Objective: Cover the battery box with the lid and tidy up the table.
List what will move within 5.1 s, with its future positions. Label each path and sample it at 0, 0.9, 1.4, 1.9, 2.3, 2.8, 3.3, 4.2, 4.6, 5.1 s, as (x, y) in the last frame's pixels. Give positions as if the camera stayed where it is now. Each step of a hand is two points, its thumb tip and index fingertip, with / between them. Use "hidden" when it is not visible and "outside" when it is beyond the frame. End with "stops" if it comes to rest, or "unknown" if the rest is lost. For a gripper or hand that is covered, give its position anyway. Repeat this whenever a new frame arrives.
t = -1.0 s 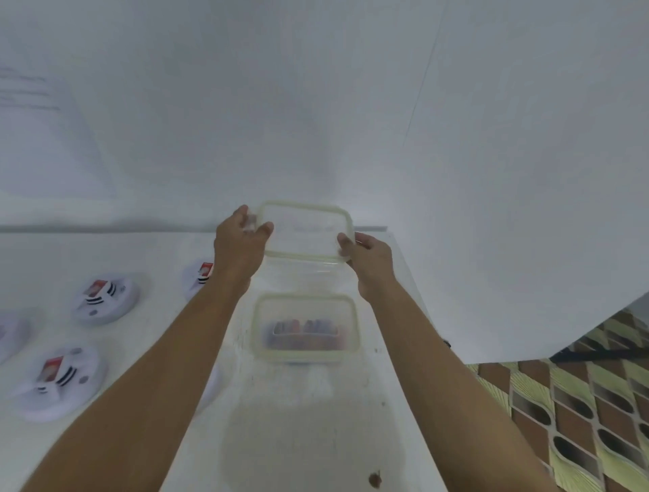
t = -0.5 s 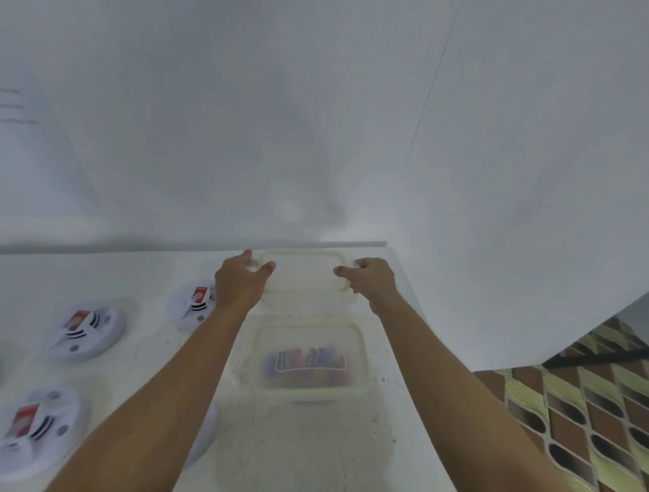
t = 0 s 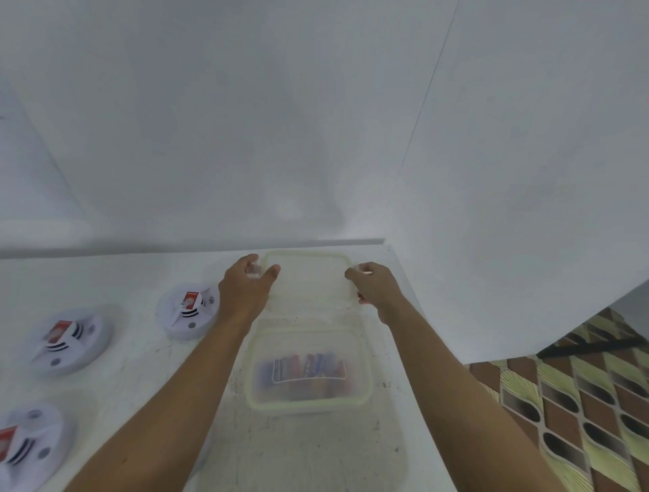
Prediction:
translucent plastic lid with pale green rim: (307, 279) (312, 273) (316, 280) (314, 282) (312, 281) (306, 283) (312, 276) (307, 273) (308, 270) (288, 271)
empty clear plastic container: (307, 296) (307, 296) (307, 296) (313, 294) (312, 293) (308, 295) (312, 290) (307, 288) (308, 287) (292, 286)
left hand: (276, 263)/(255, 254) (278, 256)/(261, 250) (282, 262)/(267, 254) (283, 264)/(269, 252) (299, 276)/(269, 250) (288, 250)/(268, 246) (307, 261)/(276, 265) (315, 273)/(292, 245) (292, 254)/(277, 246) (284, 263)/(237, 236)
right hand: (348, 273)/(352, 273) (351, 260)/(356, 262) (357, 273)/(357, 276) (354, 264)/(346, 262) (351, 262)/(347, 263) (340, 259)/(338, 254) (339, 254)/(339, 251) (340, 251)/(333, 253) (339, 253)/(347, 252) (314, 254)/(304, 251)

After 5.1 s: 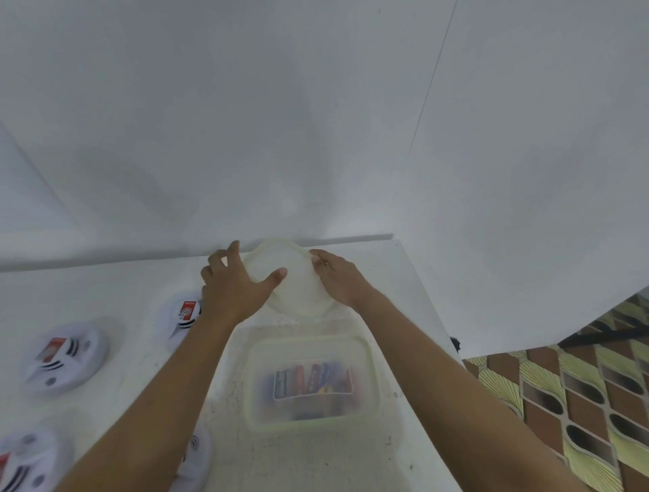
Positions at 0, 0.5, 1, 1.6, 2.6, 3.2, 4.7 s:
translucent plastic lid with pale green rim: (289, 276) (291, 280) (296, 280) (299, 285) (297, 288) (298, 291) (304, 300)
empty clear plastic container: (293, 292) (293, 296) (297, 296) (301, 299) (300, 302) (302, 304) (305, 314)
left hand: (284, 268)/(234, 241) (287, 273)/(256, 244) (294, 279)/(277, 244) (305, 279)/(276, 252) (310, 285)/(289, 255) (299, 282)/(249, 251) (282, 363)/(252, 355)
right hand: (316, 256)/(306, 253) (309, 254)/(298, 256) (316, 251)/(319, 247) (322, 250)/(317, 254) (321, 249)/(317, 258) (337, 257)/(329, 266) (366, 349)/(354, 340)

